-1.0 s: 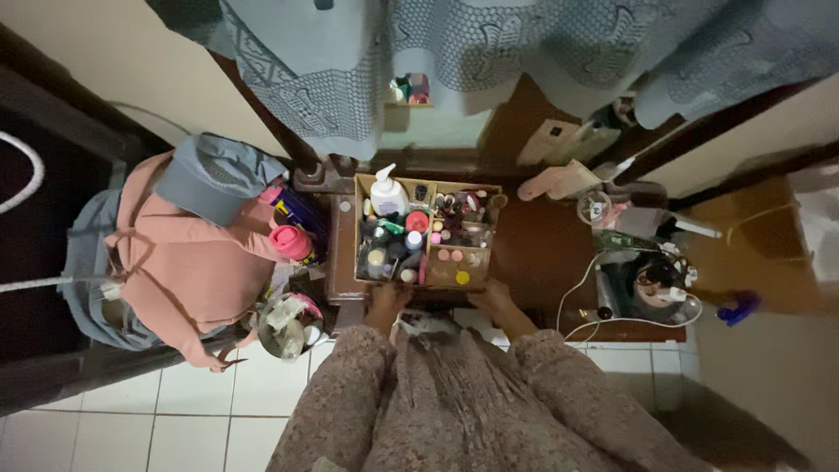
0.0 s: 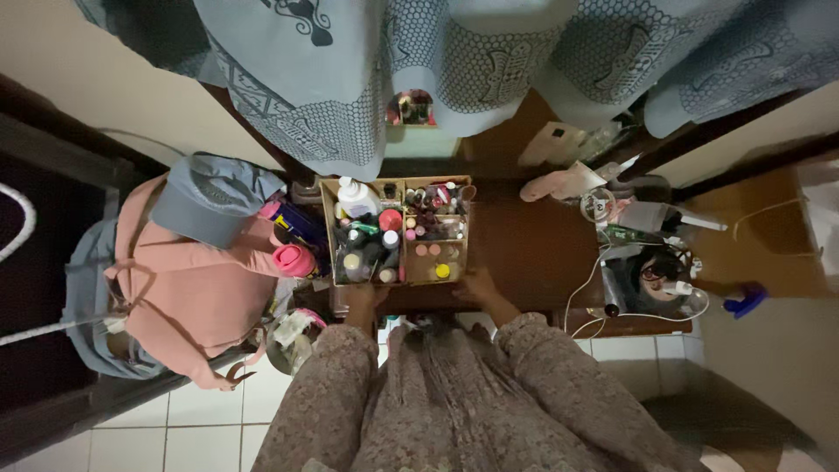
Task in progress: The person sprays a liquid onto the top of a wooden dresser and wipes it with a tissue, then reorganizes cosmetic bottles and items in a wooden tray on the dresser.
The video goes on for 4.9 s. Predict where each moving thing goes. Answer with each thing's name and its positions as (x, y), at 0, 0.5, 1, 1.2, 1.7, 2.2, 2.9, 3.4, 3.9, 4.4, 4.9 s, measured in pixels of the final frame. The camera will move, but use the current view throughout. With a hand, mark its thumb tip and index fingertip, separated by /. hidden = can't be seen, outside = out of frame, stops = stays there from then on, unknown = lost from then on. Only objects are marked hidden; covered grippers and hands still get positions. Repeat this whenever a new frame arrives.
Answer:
small dark-capped glass bottle: (391, 191) (391, 191) (391, 191) (391, 191) (391, 191) (391, 191) hidden hidden (367, 213) (491, 242) (502, 199)
left hand: (376, 272)/(381, 272) (352, 237)/(343, 233) (353, 186)/(341, 180) (350, 193)/(342, 185) (358, 195)/(351, 179) (384, 242)/(372, 220) (393, 212)/(395, 183) (390, 220)/(396, 205) (369, 223)/(351, 215) (471, 257)/(454, 247) (470, 267)/(467, 256)
right hand: (456, 270)/(454, 272) (474, 263)/(471, 253) (476, 255)/(472, 249) (473, 253)/(469, 247) (463, 256)/(462, 249) (465, 259)/(463, 251) (481, 279)/(479, 271) (486, 291)/(483, 284) (474, 285)/(472, 278) (465, 263)/(474, 239) (469, 227)/(470, 214)

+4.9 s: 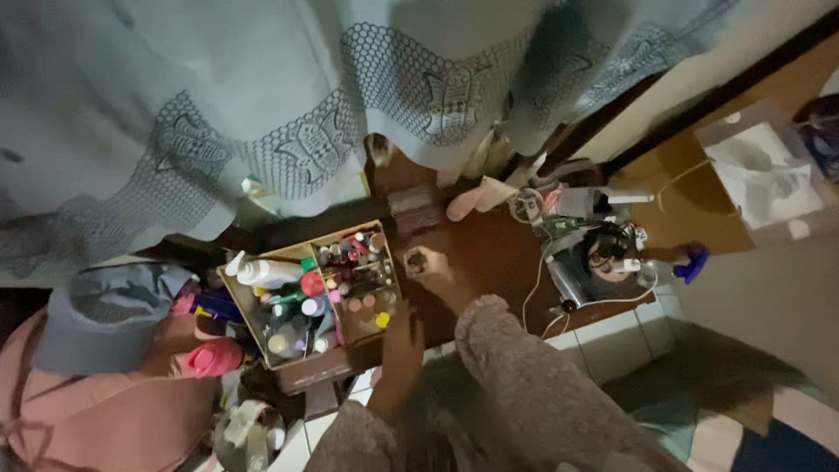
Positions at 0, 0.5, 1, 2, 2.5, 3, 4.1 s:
small dark-capped glass bottle: (417, 262) (418, 257) (355, 340) (378, 361) (503, 408) outside outside
left hand: (419, 319)/(414, 307) (404, 334)/(399, 315) (349, 360)/(352, 350) (355, 362)/(354, 350) (458, 388)/(459, 375) outside outside
right hand: (412, 268)/(409, 254) (408, 274)/(414, 255) (349, 346)/(345, 326) (371, 362)/(381, 333) (487, 404)/(496, 387) outside outside

